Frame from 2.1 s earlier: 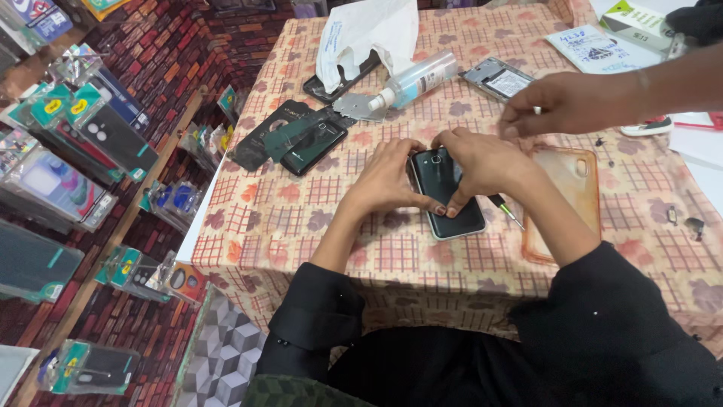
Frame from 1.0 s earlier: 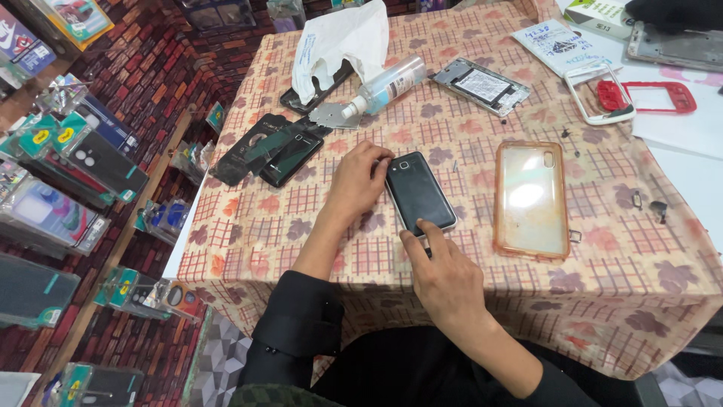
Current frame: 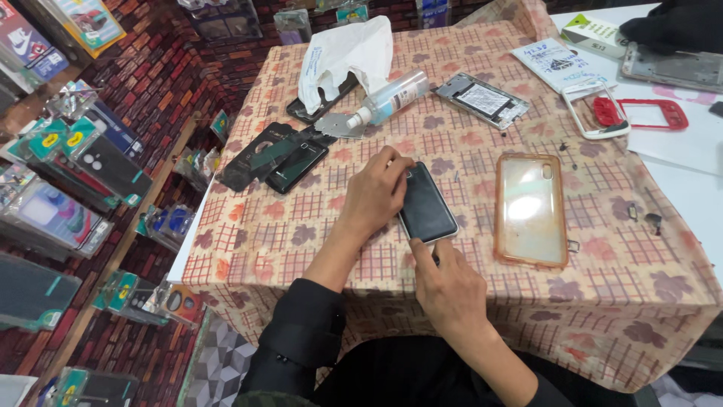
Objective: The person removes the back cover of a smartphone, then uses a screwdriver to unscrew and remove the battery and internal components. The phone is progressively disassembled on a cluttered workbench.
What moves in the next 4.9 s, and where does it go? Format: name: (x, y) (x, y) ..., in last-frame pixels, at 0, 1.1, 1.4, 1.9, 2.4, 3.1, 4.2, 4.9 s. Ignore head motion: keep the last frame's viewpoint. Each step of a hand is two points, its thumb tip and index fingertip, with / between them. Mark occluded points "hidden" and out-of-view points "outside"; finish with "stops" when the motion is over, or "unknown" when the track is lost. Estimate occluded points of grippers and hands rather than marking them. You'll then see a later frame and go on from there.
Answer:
smartphone with white inner body: (426, 205) (419, 205) (419, 205) (419, 205) (419, 205) (427, 202) (417, 193) (413, 195)
black phone back cover: (426, 205) (419, 205) (419, 205) (419, 205) (419, 205) (427, 202) (417, 193) (413, 195)
small black keypad phone: (297, 166) (314, 158) (344, 179) (322, 167) (292, 177) stops
left hand: (405, 175)/(410, 166) (324, 169)/(317, 155) (358, 182)/(337, 159) (339, 170)/(330, 156) (396, 201)/(384, 159) (426, 252)/(413, 158) (424, 246)/(404, 152) (421, 234)/(393, 151)
right hand: (420, 262)/(415, 240) (424, 270)/(407, 247) (443, 289)/(421, 263) (444, 293)/(425, 268) (443, 289)/(429, 270) (438, 291)/(429, 271) (429, 289)/(422, 267) (433, 288)/(430, 269)

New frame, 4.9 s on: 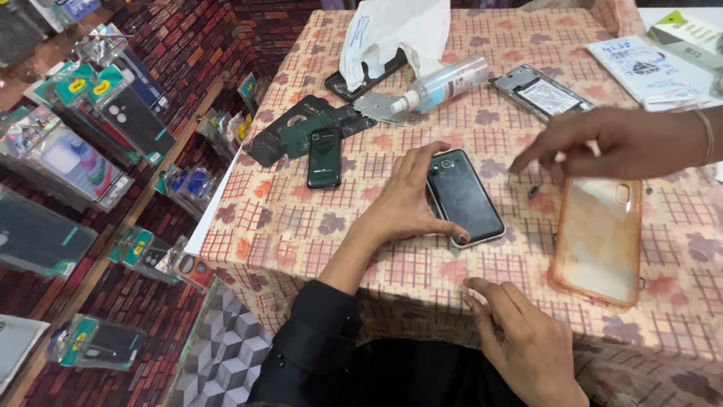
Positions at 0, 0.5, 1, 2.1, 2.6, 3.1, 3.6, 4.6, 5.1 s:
smartphone with white inner body: (464, 198) (465, 198) (466, 204) (465, 215) (463, 214) (467, 216) (467, 212) (482, 213) (474, 219)
black phone back cover: (464, 198) (465, 198) (466, 204) (466, 213) (464, 212) (469, 214) (470, 205) (490, 205) (483, 209)
left hand: (465, 241)/(445, 143) (461, 237)/(446, 152) (455, 202)/(445, 158) (441, 203)/(452, 163) (439, 201)/(451, 163) (445, 199)/(451, 163) (445, 194)/(452, 170) (434, 181)/(447, 163) (421, 184)/(445, 168)
right hand: (473, 304)/(472, 283) (474, 308)/(471, 287) (487, 262)/(516, 223) (491, 265)/(492, 224) (494, 265)/(488, 224) (481, 265)/(491, 219) (494, 258)/(497, 207) (512, 240)/(506, 202) (508, 251)/(506, 206)

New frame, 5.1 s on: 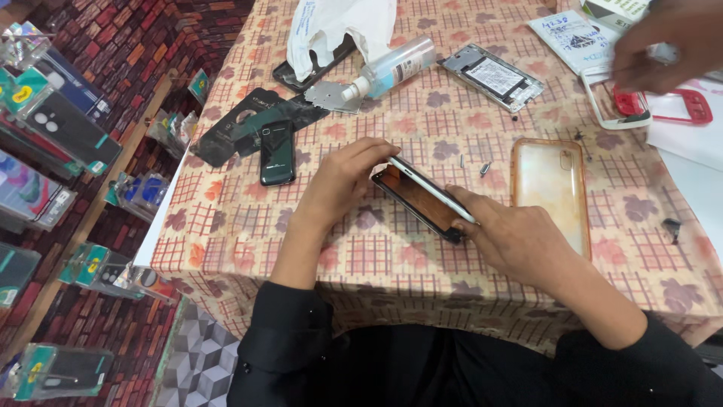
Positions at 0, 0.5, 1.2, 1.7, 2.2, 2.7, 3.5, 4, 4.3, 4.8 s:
smartphone with white inner body: (425, 198) (423, 206) (422, 211) (422, 214) (425, 215) (428, 207) (416, 200) (415, 204) (413, 212) (405, 211)
black phone back cover: (433, 188) (426, 199) (424, 207) (422, 214) (425, 215) (433, 198) (412, 184) (414, 194) (413, 205) (405, 211)
green and black screwdriver: hidden hidden hidden (477, 239) (496, 233) hidden hidden hidden (497, 229) (482, 237)
left hand: (373, 169)/(394, 151) (380, 183)/(391, 169) (408, 135)/(394, 151) (423, 137)/(410, 153) (430, 142)/(416, 160) (416, 184)/(425, 181) (424, 213)/(407, 183) (412, 227)/(410, 198) (405, 249)/(422, 214) (403, 257)/(422, 224)
right hand: (461, 226)/(456, 183) (456, 244)/(441, 199) (438, 265)/(427, 211) (446, 265)/(446, 209) (464, 247)/(455, 205) (461, 219)/(456, 183) (456, 197)/(451, 174) (454, 212)/(449, 182) (460, 232)/(452, 198) (453, 251)/(449, 219)

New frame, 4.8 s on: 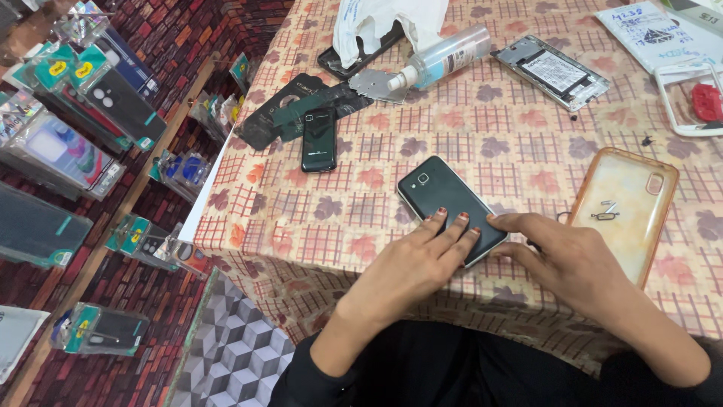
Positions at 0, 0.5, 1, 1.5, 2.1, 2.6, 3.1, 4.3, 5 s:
green and black screwdriver: (534, 244) (539, 247) (540, 245) (546, 245) (547, 246) (548, 246) hidden (555, 265) (516, 236)
left hand: (447, 258)/(470, 226) (439, 185)/(433, 160) (455, 158)/(443, 154) (460, 159)/(454, 157) (457, 151)/(448, 157) (460, 148)/(448, 156) (458, 145)/(450, 153) (420, 260)/(475, 180) (456, 239)/(449, 165)
right hand: (501, 257)/(499, 223) (495, 260)/(492, 221) (496, 259)/(494, 222) (507, 252)/(496, 221) (508, 252)/(498, 224) (508, 254)/(500, 225) (509, 262)/(500, 237) (553, 287)/(564, 264) (524, 258)/(525, 225)

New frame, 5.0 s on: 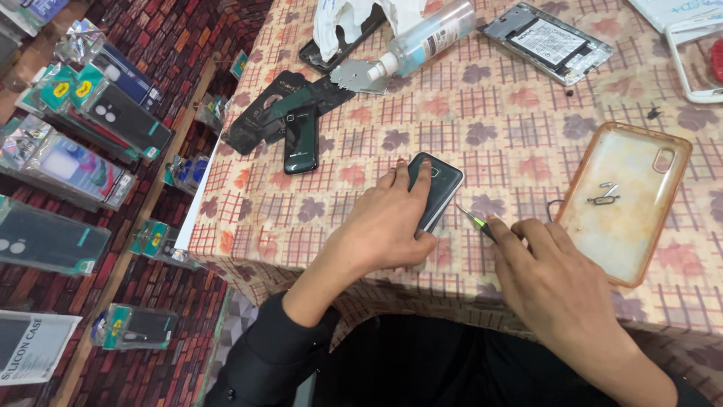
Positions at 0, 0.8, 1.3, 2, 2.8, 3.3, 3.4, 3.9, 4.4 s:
smartphone with white inner body: (428, 196) (423, 190) (421, 188) (420, 191) (415, 191) (423, 212) (423, 212) (415, 228) (405, 199)
black phone back cover: (428, 196) (423, 188) (420, 188) (419, 190) (413, 191) (424, 180) (417, 170) (413, 177) (410, 183)
green and black screwdriver: (488, 231) (464, 229) (462, 226) (460, 228) (456, 223) hidden hidden hidden hidden
left hand: (430, 236)/(418, 159) (424, 235)/(432, 155) (413, 234)/(429, 173) (422, 217)/(433, 177) (425, 222)/(431, 180) (428, 233)/(440, 177) (428, 223)/(441, 176) (435, 211)/(443, 180) (440, 193)/(444, 167)
right hand: (498, 255)/(496, 219) (476, 262)/(446, 212) (470, 257)/(446, 213) (468, 261)/(448, 219) (471, 259)/(455, 221) (473, 259)/(452, 217) (474, 259)/(451, 217) (474, 259)/(455, 213) (475, 259)/(458, 218)

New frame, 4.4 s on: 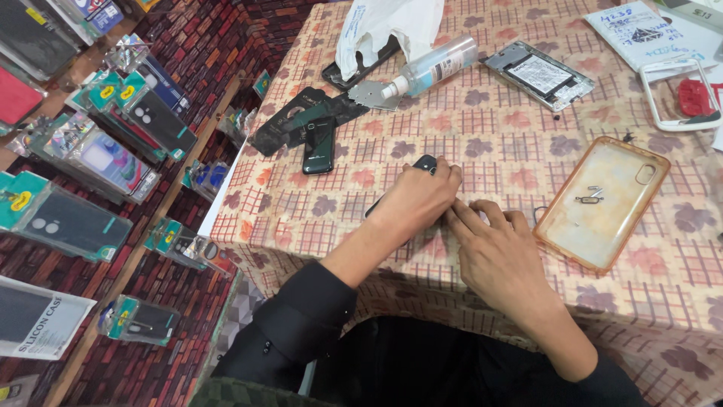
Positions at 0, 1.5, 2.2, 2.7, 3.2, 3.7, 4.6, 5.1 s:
smartphone with white inner body: (411, 194) (404, 185) (406, 183) (418, 192) (421, 206) (436, 207) stops
black phone back cover: (416, 179) (388, 133) (355, 153) stops
green and black screwdriver: hidden (463, 212) (479, 202) (482, 204) (484, 201) (495, 219) (498, 225) (498, 225)
left hand: (442, 192)/(447, 170) (382, 129)/(394, 106) (400, 216)/(399, 174) (439, 233)/(408, 181) (457, 245)/(402, 197) (461, 258)/(414, 202) (446, 271)/(406, 167) (421, 230)/(402, 173)
right hand: (469, 247)/(456, 211) (468, 239)/(445, 209) (487, 228)/(477, 203) (486, 227)/(477, 205) (490, 224)/(485, 205) (503, 223)/(495, 197) (598, 193)/(600, 182) (602, 198)/(595, 184)

